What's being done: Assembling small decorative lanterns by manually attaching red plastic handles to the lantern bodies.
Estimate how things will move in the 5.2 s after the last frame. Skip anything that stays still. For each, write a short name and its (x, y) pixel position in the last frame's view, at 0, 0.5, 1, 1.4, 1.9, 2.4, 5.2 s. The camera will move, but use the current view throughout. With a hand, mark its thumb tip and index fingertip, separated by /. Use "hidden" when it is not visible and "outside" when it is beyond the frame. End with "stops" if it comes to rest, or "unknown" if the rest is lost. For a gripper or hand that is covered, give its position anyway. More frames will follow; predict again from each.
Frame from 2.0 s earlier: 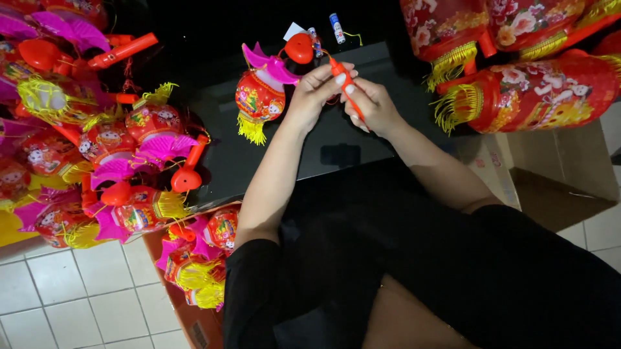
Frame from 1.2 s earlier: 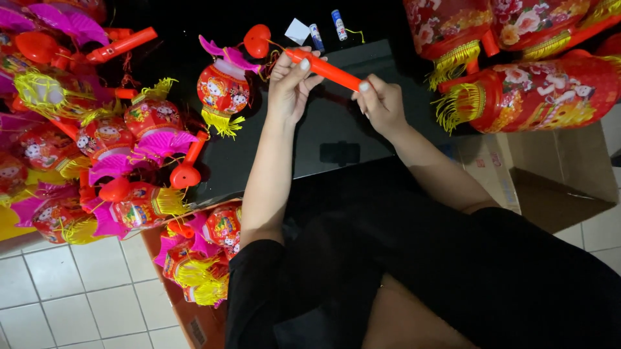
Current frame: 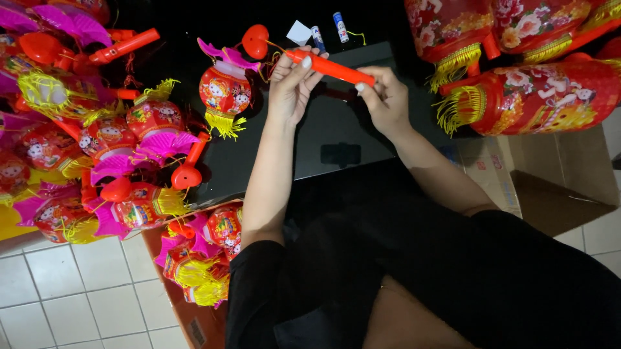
small red lantern with pink roof and yellow tassel: (225, 91) (225, 91) (225, 91) (225, 91) (224, 84) (207, 86) (210, 86)
red plastic handle tube: (343, 73) (344, 74) (346, 74) (343, 75) (321, 75) (273, 61) (307, 63)
left hand: (308, 62)/(309, 48) (308, 62)/(310, 48) (310, 61)/(312, 49) (306, 58)/(306, 48) (307, 57)/(316, 47) (254, 44)/(267, 47) (300, 50)/(303, 51)
right hand: (359, 85)/(359, 73) (358, 88)/(357, 72) (359, 87)/(359, 72) (359, 87)/(357, 71) (343, 91)/(339, 71) (306, 42)/(304, 20) unknown

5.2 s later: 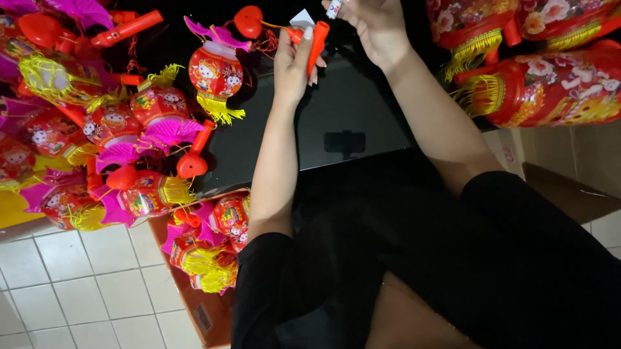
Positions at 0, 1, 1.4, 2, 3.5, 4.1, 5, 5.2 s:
red plastic handle tube: (316, 48) (321, 50) (305, 44) (317, 56) (317, 43) (320, 45) (329, 56) (336, 54)
blue and white AA battery: hidden (335, 13) (307, 7) hidden hidden hidden hidden hidden
left hand: (309, 34)/(312, 36) (315, 35)/(316, 41) (293, 28)/(298, 30) (275, 28)/(280, 9) (290, 27)/(286, 15) (295, 33)/(293, 16) (297, 38)/(295, 21) (301, 41)/(298, 18)

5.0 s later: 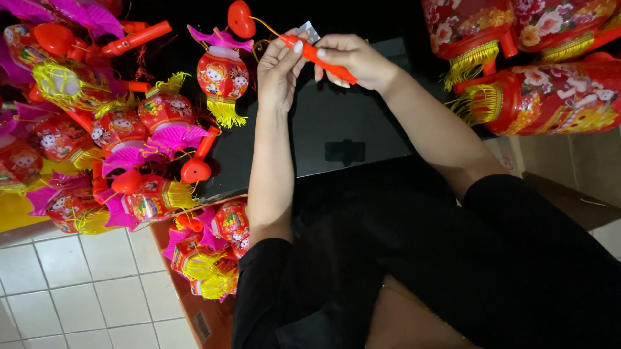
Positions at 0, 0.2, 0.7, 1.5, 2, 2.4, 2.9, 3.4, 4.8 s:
red plastic handle tube: (330, 66) (336, 64) (338, 67) (338, 67) (339, 67) (345, 68) (338, 70) (333, 68) (330, 75)
left hand: (299, 48)/(297, 32) (303, 52)/(300, 30) (306, 56)/(300, 27) (306, 53)/(301, 29) (310, 54)/(306, 30) (312, 57)/(308, 33) (309, 53)/(305, 33) (303, 52)/(296, 37) (302, 46)/(300, 34)
right hand: (318, 53)/(313, 60) (325, 43)/(313, 67) (324, 45)/(320, 66) (324, 49)/(318, 66) (324, 45)/(316, 51) (327, 47)/(316, 64) (322, 60)/(319, 66) (314, 69)/(321, 63) (314, 59)/(305, 74)

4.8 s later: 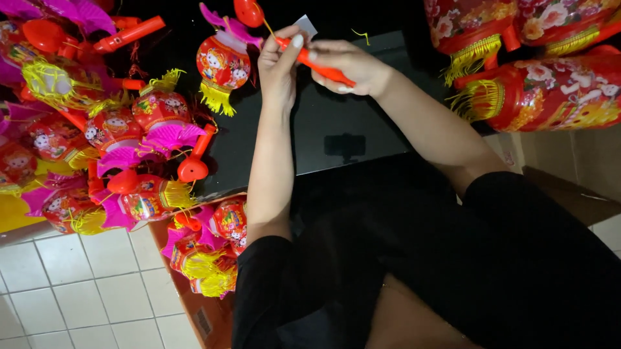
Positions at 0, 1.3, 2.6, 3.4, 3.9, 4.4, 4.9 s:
small red lantern with pink roof and yellow tassel: (223, 64) (250, 46) (311, 100) (319, 101) (321, 105) (336, 119) (355, 135)
red plastic handle tube: (328, 71) (341, 66) (368, 100) (367, 101) (366, 101) (373, 113) (395, 113)
left hand: (298, 41)/(297, 29) (289, 83)/(294, 73) (293, 101)/(309, 92) (304, 106)/(311, 86) (307, 109)/(310, 84) (333, 144)/(326, 102) (338, 177)/(357, 154)
right hand: (311, 54)/(302, 70) (334, 44)/(321, 56) (364, 79)/(350, 82) (364, 80)/(351, 77) (366, 72)/(345, 76) (372, 94)/(363, 87) (409, 166)/(401, 150)

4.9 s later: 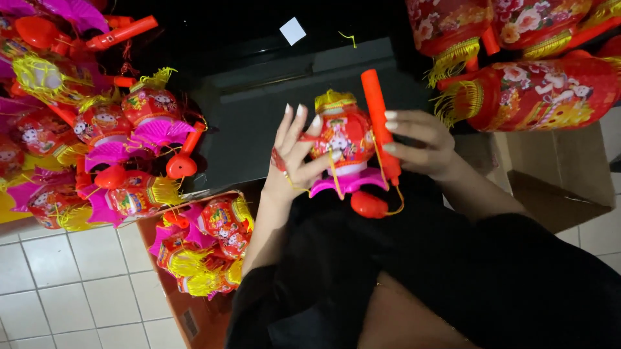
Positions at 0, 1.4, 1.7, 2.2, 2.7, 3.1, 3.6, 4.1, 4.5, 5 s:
small red lantern with pink roof and yellow tassel: (342, 138) (327, 122) (326, 124) (343, 145) (287, 104) (239, 97) stops
red plastic handle tube: (378, 116) (372, 131) (372, 127) (375, 118) (376, 104) (350, 101) (335, 107) (345, 106) (344, 96) (343, 102)
left hand: (324, 178)/(343, 155) (296, 127)/(330, 120) (313, 143)/(313, 115) (324, 173)/(324, 167) (309, 134)/(262, 94) (293, 122)/(270, 103) (318, 100)/(314, 85) (315, 95)/(312, 85) (309, 95)/(306, 86) (313, 97)/(309, 89)
right hand: (392, 167)/(384, 152) (377, 105)/(363, 107) (373, 110)/(367, 104) (395, 154)/(381, 147) (374, 91)/(362, 84) (342, 100)/(341, 74) (349, 109)/(345, 83) (351, 109)/(355, 100) (361, 95)/(362, 100) (359, 94)/(357, 101)

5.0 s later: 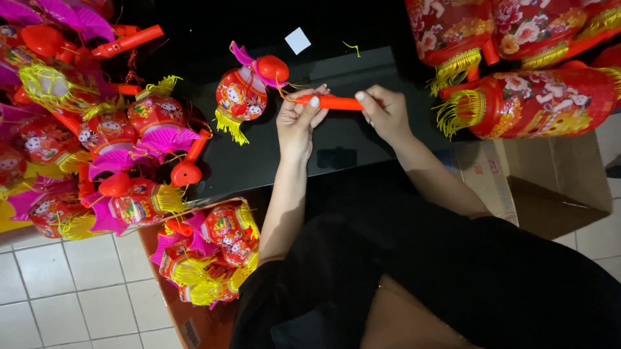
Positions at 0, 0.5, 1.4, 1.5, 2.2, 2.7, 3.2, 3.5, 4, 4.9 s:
red plastic handle tube: (344, 104) (344, 101) (350, 100) (349, 99) (349, 106) (335, 102) (320, 84) (308, 69) (362, 29) (333, 43)
blue and white AA battery: hidden hidden hidden hidden hidden hidden hidden (306, 64) (305, 71) (329, 53)
blue and white AA battery: hidden hidden hidden hidden hidden hidden hidden hidden (313, 74) (335, 59)
left hand: (316, 99)/(312, 91) (311, 99)/(307, 92) (315, 101)/(311, 93) (313, 100)/(310, 93) (313, 101)/(309, 91) (309, 82)/(313, 80) (299, 42)/(312, 48) (297, 40)/(306, 45) (296, 43)/(307, 44) (280, 49)/(290, 49)
right hand: (360, 96)/(358, 103) (361, 96)/(357, 103) (359, 101)/(363, 91) (358, 102)/(363, 91) (355, 108)/(352, 99) (346, 114)/(345, 108) (323, 88)/(318, 78) (308, 74)/(313, 58) (358, 28)/outside (330, 60)/(331, 37)

